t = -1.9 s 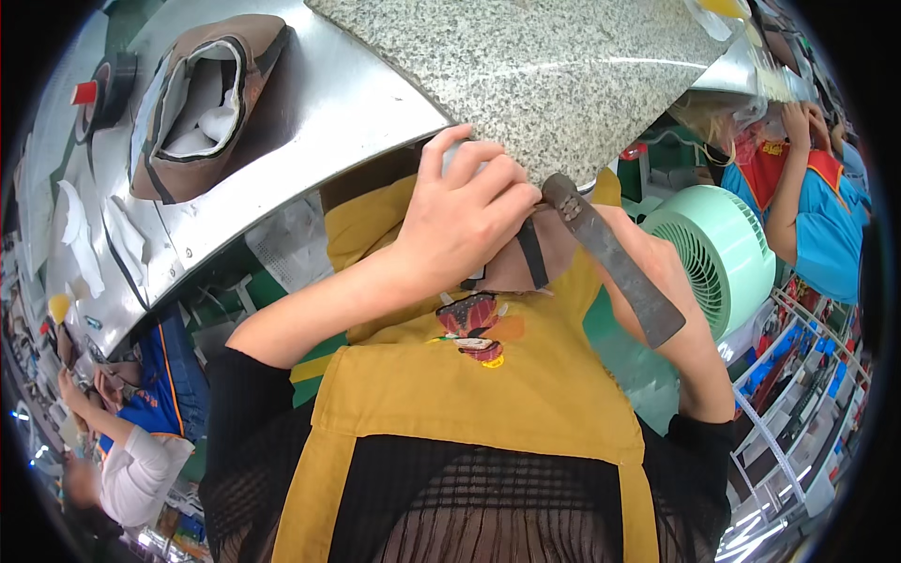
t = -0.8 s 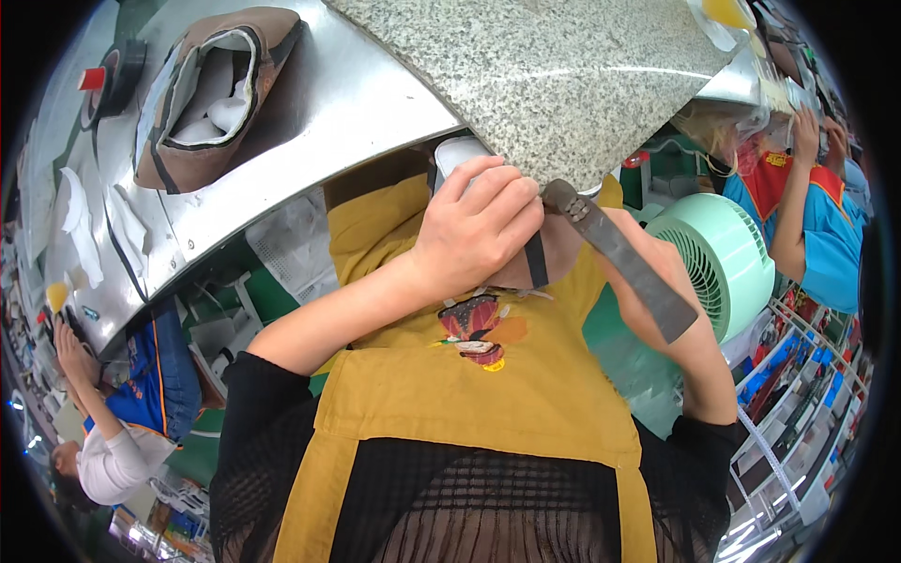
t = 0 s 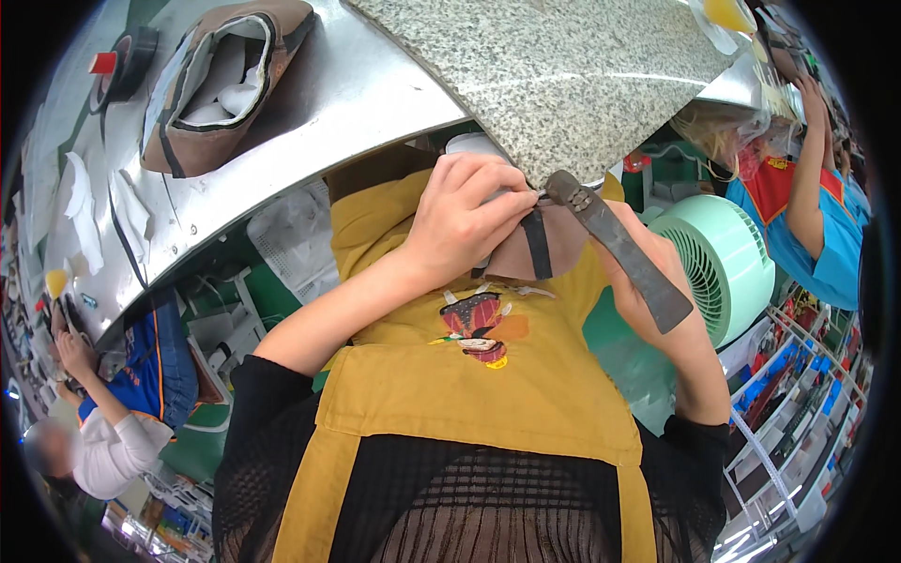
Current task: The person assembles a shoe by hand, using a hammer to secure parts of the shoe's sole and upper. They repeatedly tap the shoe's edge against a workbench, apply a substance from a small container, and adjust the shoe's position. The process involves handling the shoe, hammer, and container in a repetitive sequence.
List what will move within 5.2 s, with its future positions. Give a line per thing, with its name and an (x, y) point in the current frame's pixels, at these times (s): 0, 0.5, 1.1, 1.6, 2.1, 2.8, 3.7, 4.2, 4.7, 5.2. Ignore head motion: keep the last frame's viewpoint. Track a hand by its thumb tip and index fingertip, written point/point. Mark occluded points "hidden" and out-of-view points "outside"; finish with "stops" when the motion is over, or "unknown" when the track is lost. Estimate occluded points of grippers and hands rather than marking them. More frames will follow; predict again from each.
metal cobbler's hammer: (611, 236) (587, 257) (612, 238) (670, 221) (617, 245) (628, 228) (642, 210) (626, 210) (651, 151) (596, 36)
brown shoe upper with black trim: (529, 242) (531, 242) (526, 226) (514, 226) (512, 242) (521, 240) (520, 236) (516, 236) (521, 221) (466, 213)
left hand: (514, 209)/(526, 197) (514, 211)/(529, 200) (498, 206)/(521, 191) (528, 198)/(545, 187) (519, 211)/(540, 197) (511, 217)/(544, 201) (511, 219)/(538, 201) (516, 214)/(533, 202) (517, 213)/(535, 202) (432, 278)/(443, 264)
right hand: (599, 260)/(587, 205) (583, 265)/(576, 221) (599, 250)/(585, 210) (636, 236)/(629, 212) (600, 253)/(602, 210) (614, 230)/(598, 202) (612, 228)/(598, 196) (606, 242)/(587, 198) (630, 158)/(619, 134) (595, 50)/(605, 29)

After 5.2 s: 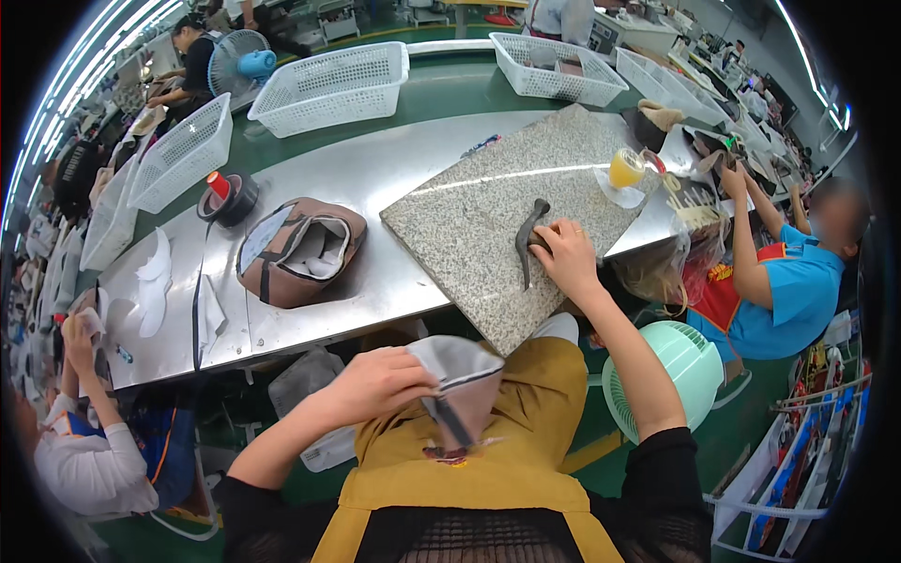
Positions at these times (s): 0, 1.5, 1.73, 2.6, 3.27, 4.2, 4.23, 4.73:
metal cobbler's hammer: (529, 239) (528, 231) (535, 216) (549, 199) stops
brown shoe upper with black trim: (458, 387) (325, 73) (325, 73) (325, 73) (325, 73) (325, 73) (325, 73) hidden
brown shoe upper with black trim: (301, 252) (307, 249) (305, 238) (450, 250) (444, 249) (457, 260) (459, 269) (467, 284)
yellow glue bottle: (626, 167) (626, 167) (626, 167) (626, 167) (655, 172) (582, 200) (585, 198) (569, 255)
left hand: (427, 394)/(433, 385) (332, 267)/(321, 245) (326, 247)/(328, 229) (491, 166)/(516, 167) (593, 209)/(598, 209) (424, 281)/(455, 277) (424, 283)/(455, 280) (480, 263)/(483, 242)
right hand: (535, 248)/(539, 232) (552, 244)/(555, 225) (552, 230)/(557, 213) (629, 167)/(640, 144) (653, 159)/(658, 155) (601, 185)/(577, 192) (605, 182)/(581, 188) (573, 257)/(584, 218)

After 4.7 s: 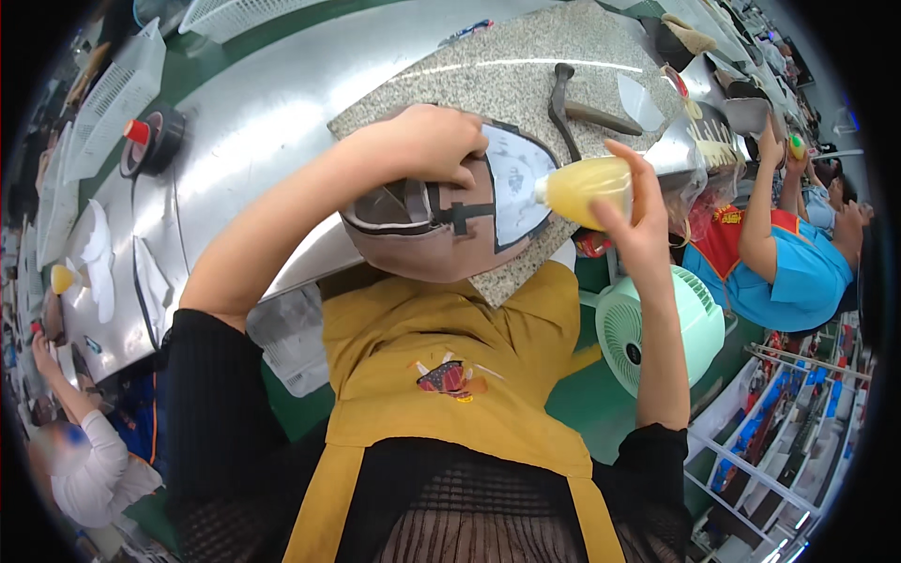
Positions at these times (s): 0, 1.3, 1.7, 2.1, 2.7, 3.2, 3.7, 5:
brown shoe upper with black trim: (448, 197) (466, 204) (464, 202) (457, 206) (465, 202) (461, 202) stops
yellow glue bottle: (587, 191) (560, 161) (515, 125) (525, 178) (545, 223) (523, 146) (523, 121) (558, 194)
right hand: (594, 196)/(610, 144) (551, 176)/(554, 125) (507, 141)/(512, 84) (519, 195)/(516, 136) (543, 236)/(545, 171) (519, 159)/(522, 102) (517, 140)/(521, 85) (551, 204)/(556, 145)

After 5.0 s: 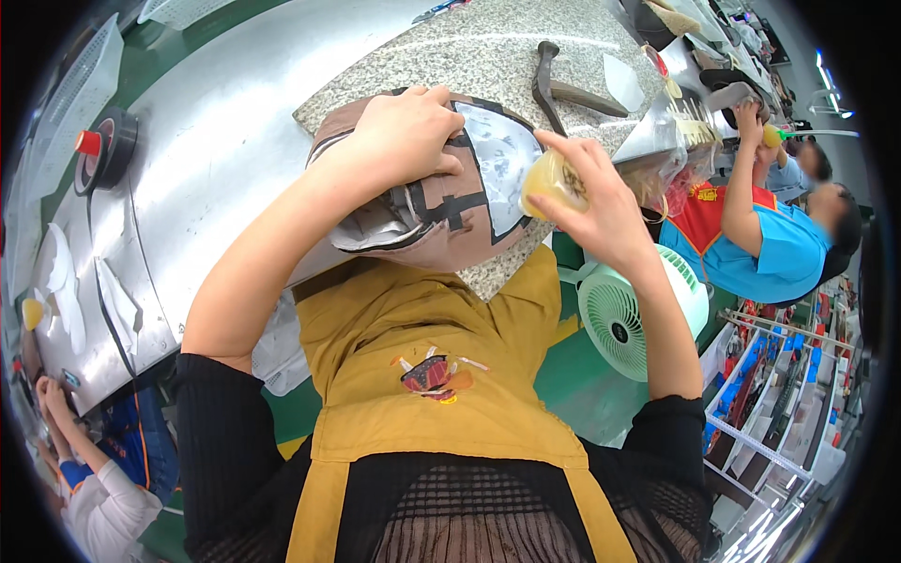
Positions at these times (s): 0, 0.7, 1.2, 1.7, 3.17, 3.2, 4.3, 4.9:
yellow glue bottle: (555, 184) (544, 197) (510, 141) (594, 57) (643, 78) stops
left hand: (452, 167)/(443, 132) (449, 165)/(441, 130) (450, 169)/(442, 133) (440, 174)/(434, 140) (441, 174)/(431, 139) (440, 174)/(430, 139) (441, 173)/(430, 139) (343, 263)/(355, 208)
right hand: (539, 190)/(545, 128) (530, 212)/(538, 145) (493, 158)/(504, 95) (574, 56)/(605, 25) (530, 214)/(538, 155) (532, 215)/(540, 160) (536, 232)/(535, 192) (543, 227)/(542, 198)

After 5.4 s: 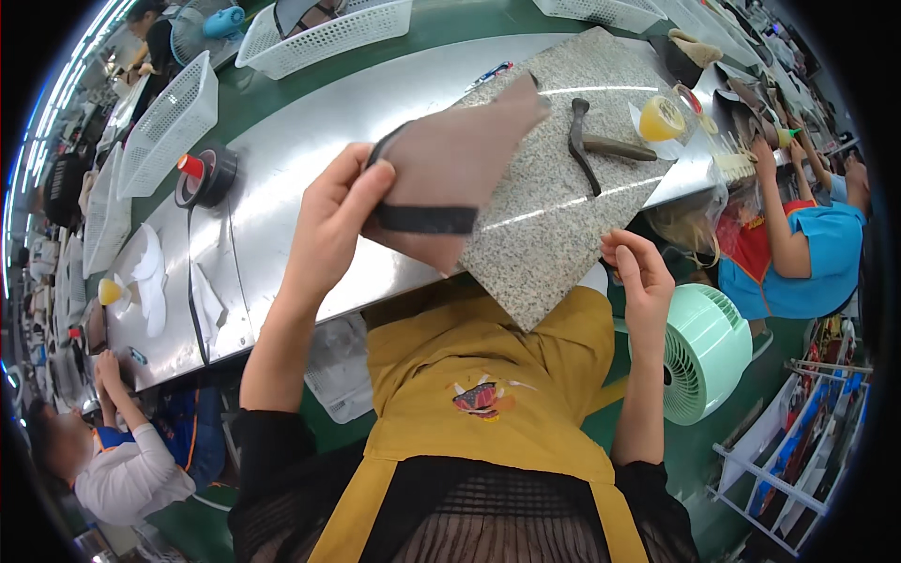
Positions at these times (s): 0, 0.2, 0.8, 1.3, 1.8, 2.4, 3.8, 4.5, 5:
brown shoe upper with black trim: (443, 176) (427, 166) (447, 208) (476, 211) (481, 207) (527, 309) (534, 348) (541, 356) (546, 353)
left hand: (383, 167)/(398, 169) (324, 150)/(357, 145) (349, 194)/(380, 187) (370, 182)/(393, 188) (357, 191)/(375, 194) (413, 244)/(447, 240) (493, 337)/(488, 317) (531, 344)/(537, 328) (516, 335)/(526, 318)
right hand: (618, 250)/(610, 234) (571, 247)/(564, 228) (488, 246)/(483, 237) (574, 240)/(569, 225) (543, 280)/(532, 267) (637, 275)/(642, 263) (541, 343)/(554, 328) (582, 348)/(579, 334) (571, 333)/(578, 325)

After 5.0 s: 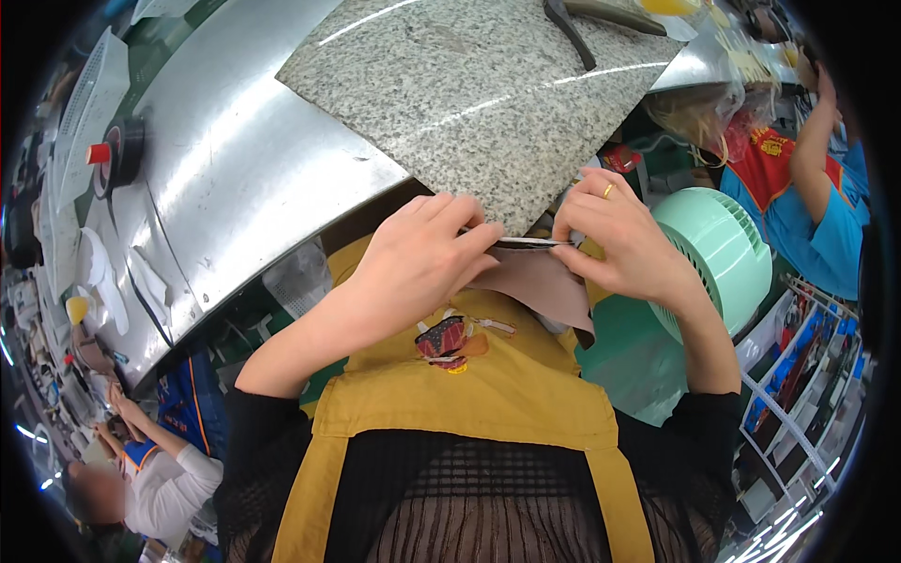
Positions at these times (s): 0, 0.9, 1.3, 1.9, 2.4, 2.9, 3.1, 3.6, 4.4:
brown shoe upper with black trim: (532, 279) (558, 242) (540, 243) (537, 242) (539, 242) (538, 244) (542, 239) stops
left hand: (491, 258)/(503, 234) (535, 201)/(529, 191) (521, 208)/(526, 196) (517, 202)/(526, 192) (511, 209)/(532, 197) (512, 210)/(537, 194) (510, 212)/(534, 196) (512, 218)/(540, 201) (512, 229)/(548, 206)
right hand: (564, 251)/(573, 241) (566, 202)/(567, 195) (551, 199)/(553, 193) (543, 199)/(548, 191) (559, 205)/(554, 192) (562, 202)/(559, 189) (579, 124)/(581, 102) (589, 45)/(580, 11) (563, 33)/(560, 2)

